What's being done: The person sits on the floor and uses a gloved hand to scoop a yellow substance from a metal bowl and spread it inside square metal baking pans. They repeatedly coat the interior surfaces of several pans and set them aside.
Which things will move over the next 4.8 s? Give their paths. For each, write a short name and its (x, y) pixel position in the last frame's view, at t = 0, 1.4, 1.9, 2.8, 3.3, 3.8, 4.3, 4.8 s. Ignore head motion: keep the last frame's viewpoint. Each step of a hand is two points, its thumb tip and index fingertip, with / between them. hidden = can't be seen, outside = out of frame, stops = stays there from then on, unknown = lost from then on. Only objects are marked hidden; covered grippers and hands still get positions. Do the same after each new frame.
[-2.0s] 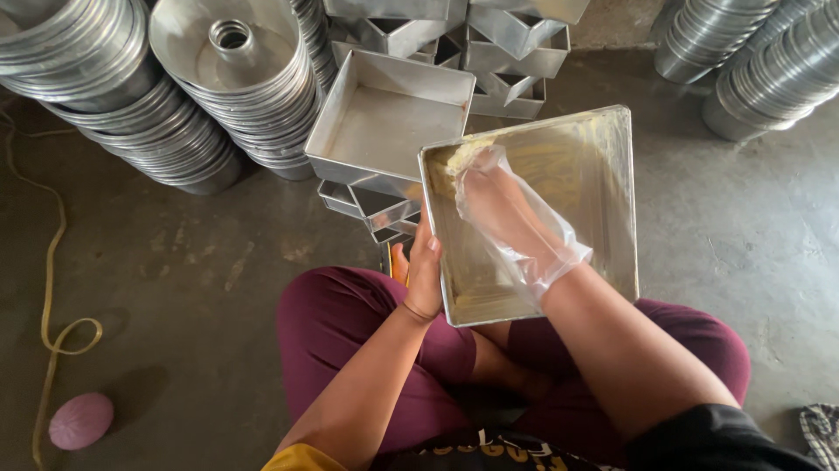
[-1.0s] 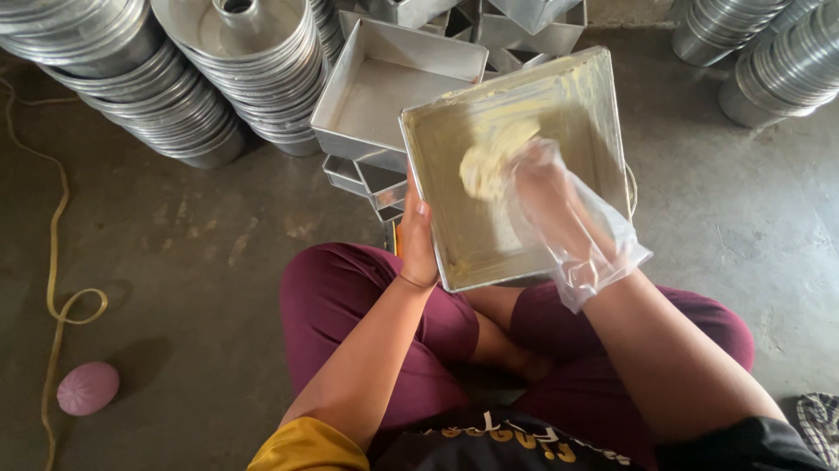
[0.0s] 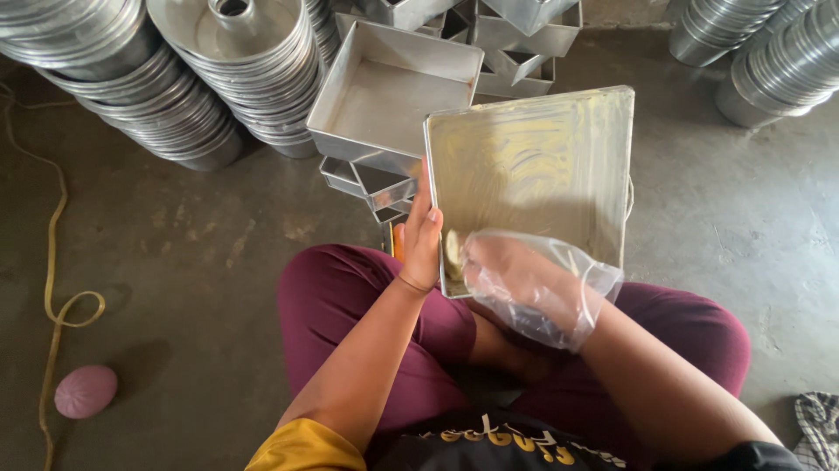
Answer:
square metal baking pan: (530, 190) (717, 144) (717, 170) (699, 185) stops
square metal baking pan: (393, 94) (393, 94) (393, 94) (393, 94) (421, 103) (423, 95) (516, 104) (492, 97)
yellow greasing cloth: (455, 253) outside outside (725, 83) (524, 43) (568, 43) (559, 186) (548, 180)
left hand: (437, 207)/(427, 159) (719, 115)/(671, 102) (732, 146)/(685, 141) (645, 140)/(650, 118) (367, 85)/(351, 84) (358, 114)/(355, 127) (467, 162)/(454, 129) (458, 148)/(440, 118)
right hand: (468, 263)/(471, 267) outside outside (729, 82)/(720, 79) (543, 34)/(529, 31) (602, 43)/(580, 40) (559, 175)/(550, 181) (546, 170)/(535, 175)

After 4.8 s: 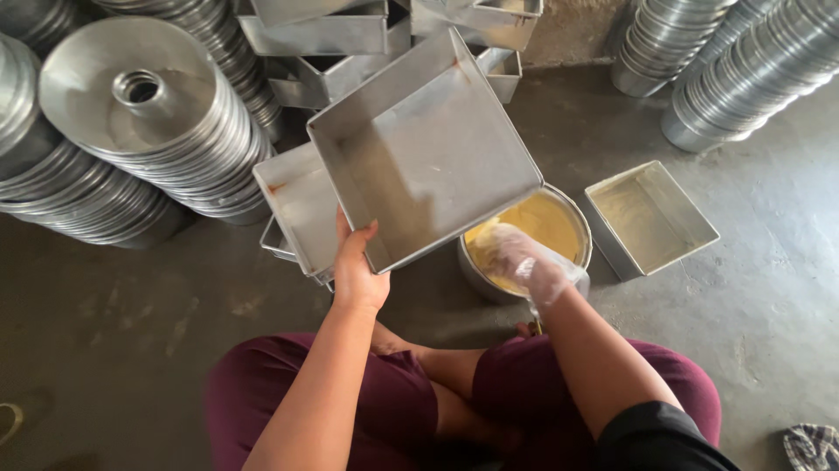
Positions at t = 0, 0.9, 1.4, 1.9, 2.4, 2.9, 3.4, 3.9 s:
square metal baking pan: (423, 152) (473, 238) (477, 240) (483, 237) (450, 237) (432, 256) (408, 245) (393, 261)
yellow greasing cloth: (486, 241) (456, 190) (474, 192) (412, 266) (375, 240) (356, 264) (318, 226) (274, 251)
left hand: (370, 233)/(352, 195) (391, 298)/(363, 236) (387, 304)/(356, 232) (410, 333)/(356, 258) (381, 292)/(350, 252) (365, 318)/(326, 269) (312, 317)/(256, 255) (283, 342)/(244, 278)
right hand: (483, 231)/(473, 236) (431, 271)/(429, 260) (454, 250)/(465, 224) (416, 325)/(400, 294) (388, 294)/(375, 244) (371, 325)/(350, 292) (347, 277)/(332, 243) (306, 305)/(295, 280)

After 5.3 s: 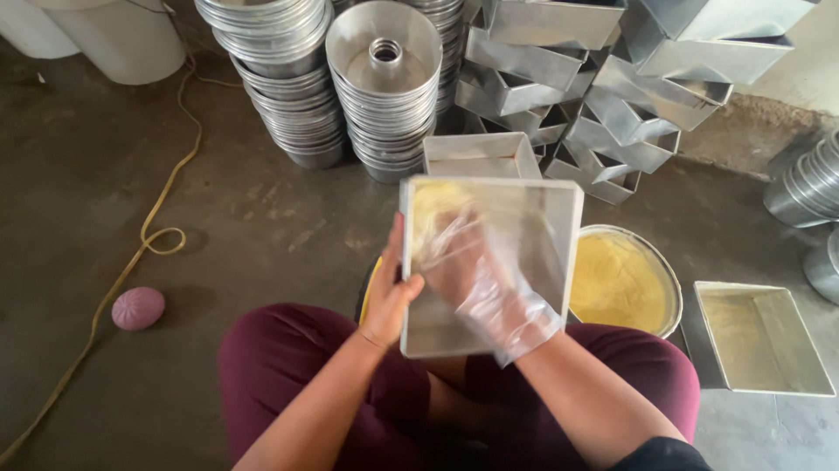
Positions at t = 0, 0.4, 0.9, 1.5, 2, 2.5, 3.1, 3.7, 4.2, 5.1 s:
square metal baking pan: (488, 266) (473, 257) (463, 259) (405, 237) (402, 252) (398, 248) (419, 251) (442, 261) (458, 273) (442, 275)
yellow greasing cloth: (434, 220) (468, 208) (408, 211) (372, 228) (347, 241) (334, 224) (455, 185) (516, 194) (469, 216) (409, 228)
left hand: (422, 278)/(398, 219) (416, 276)/(387, 216) (399, 280)/(375, 222) (343, 266)/(320, 220) (331, 275)/(320, 223) (323, 273)/(321, 222) (368, 288)/(330, 231) (399, 309)/(359, 246) (409, 312)/(378, 248) (386, 296)/(361, 242)
right hand: (443, 262)/(437, 235) (457, 241)/(462, 214) (419, 246)/(411, 215) (395, 266)/(379, 239) (388, 234)/(364, 218) (350, 242)/(340, 219) (453, 195)/(440, 185) (544, 186)/(510, 178) (507, 205)/(482, 216) (425, 280)/(434, 223)

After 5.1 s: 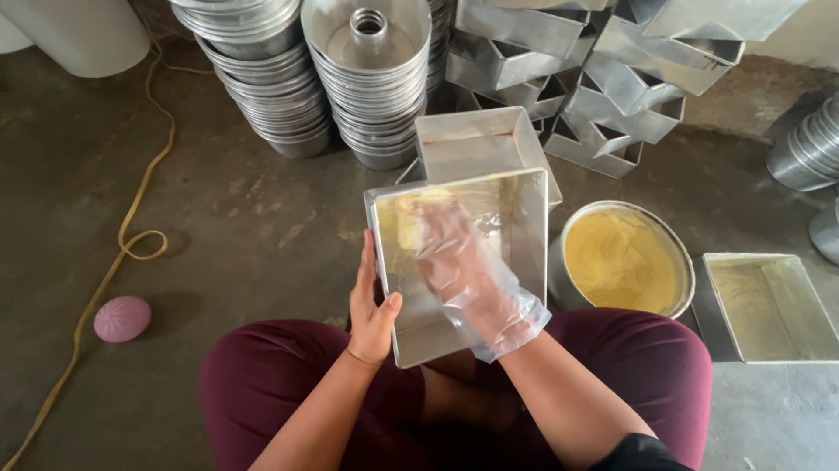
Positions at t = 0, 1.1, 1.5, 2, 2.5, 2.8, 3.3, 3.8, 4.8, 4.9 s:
square metal baking pan: (459, 266) (451, 267) (456, 276) (462, 282) (469, 290) (458, 273) (435, 231) (424, 214) (428, 232) (430, 233)
yellow greasing cloth: (419, 217) (399, 303) (396, 276) (406, 272) (411, 248) (398, 336) (425, 298) (563, 207) (589, 233) (592, 222)
left hand: (401, 292)/(368, 235) (372, 281)/(372, 228) (380, 287)/(379, 237) (388, 287)/(382, 239) (394, 292)/(388, 239) (391, 282)/(369, 228) (395, 267)/(352, 213) (375, 253)/(335, 205) (371, 263)/(350, 217) (372, 262)/(349, 218)
right hand: (440, 273)/(446, 210) (419, 307)/(404, 292) (408, 302)/(396, 277) (415, 300)/(411, 276) (439, 265)/(438, 255) (417, 340)/(410, 338) (448, 302)/(438, 296) (604, 203)/(591, 195) (605, 215)/(594, 213) (614, 207)/(600, 202)

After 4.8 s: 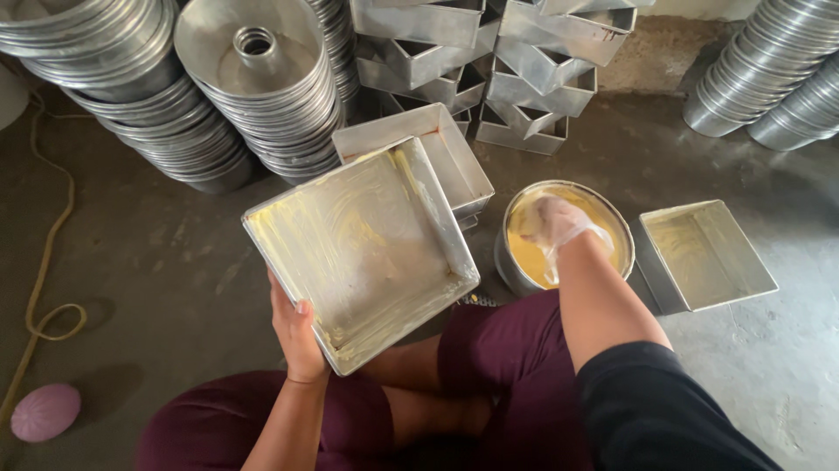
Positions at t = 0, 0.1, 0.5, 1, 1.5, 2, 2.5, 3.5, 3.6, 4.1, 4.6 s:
square metal baking pan: (363, 251) (365, 251) (391, 253) (422, 262) (439, 273) (433, 273) (404, 265) (405, 264) (388, 245) (383, 209) (402, 168)
yellow greasing cloth: (532, 213) (533, 203) (503, 201) (400, 237) (376, 243) (375, 255) (424, 216) (434, 207) (426, 236) (387, 291) (394, 261)
left hand: (303, 300)/(277, 251) (305, 298)/(277, 252) (332, 299)/(297, 244) (373, 310)/(320, 247) (377, 307)/(333, 243) (376, 310)/(330, 250) (353, 314)/(305, 254) (361, 309)/(310, 249) (348, 301)/(294, 243) (352, 278)/(284, 217) (371, 245)/(301, 181)
right hand: (543, 194)/(533, 193) (549, 185)/(536, 182) (554, 193)/(523, 179) (446, 248)/(410, 235) (440, 228)/(400, 222) (415, 251)/(386, 241) (421, 253)/(421, 233) (437, 248)/(429, 231) (434, 259)/(424, 244) (394, 312)/(379, 298) (399, 272)/(383, 259)

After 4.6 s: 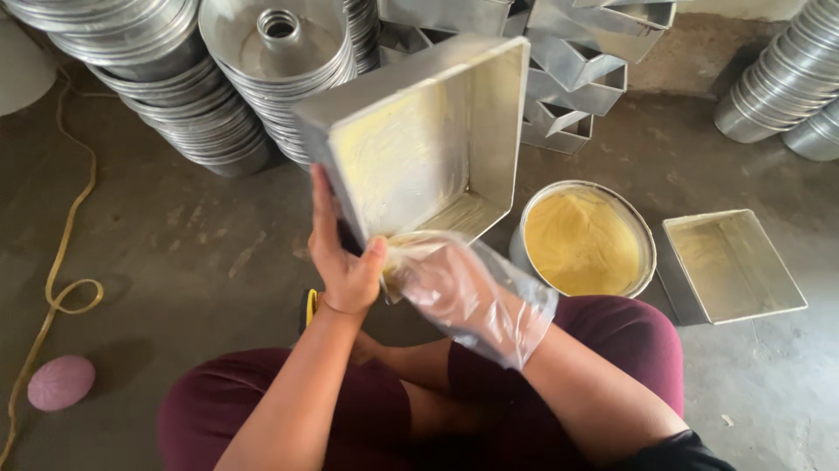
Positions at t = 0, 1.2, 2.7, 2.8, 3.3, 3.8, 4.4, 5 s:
square metal baking pan: (417, 160) (406, 214) (396, 233) (392, 233) (392, 222) (387, 222) (406, 228) (432, 243)
yellow greasing cloth: (404, 254) (416, 187) (432, 170) (438, 192) (379, 296) (394, 247) (358, 236) (359, 192)
left hand: (381, 236)/(314, 167) (335, 267)/(302, 201) (354, 269)/(302, 203) (354, 267)/(301, 203) (350, 268)/(294, 207) (338, 265)/(288, 205) (329, 258)/(309, 205) (347, 272)/(332, 212)
right hand: (408, 266)/(392, 251) (427, 252)/(409, 238) (467, 152)/(451, 151) (457, 186)/(442, 181) (381, 316)/(373, 294) (407, 263)/(399, 264) (383, 259)/(376, 249) (375, 213)/(370, 177)

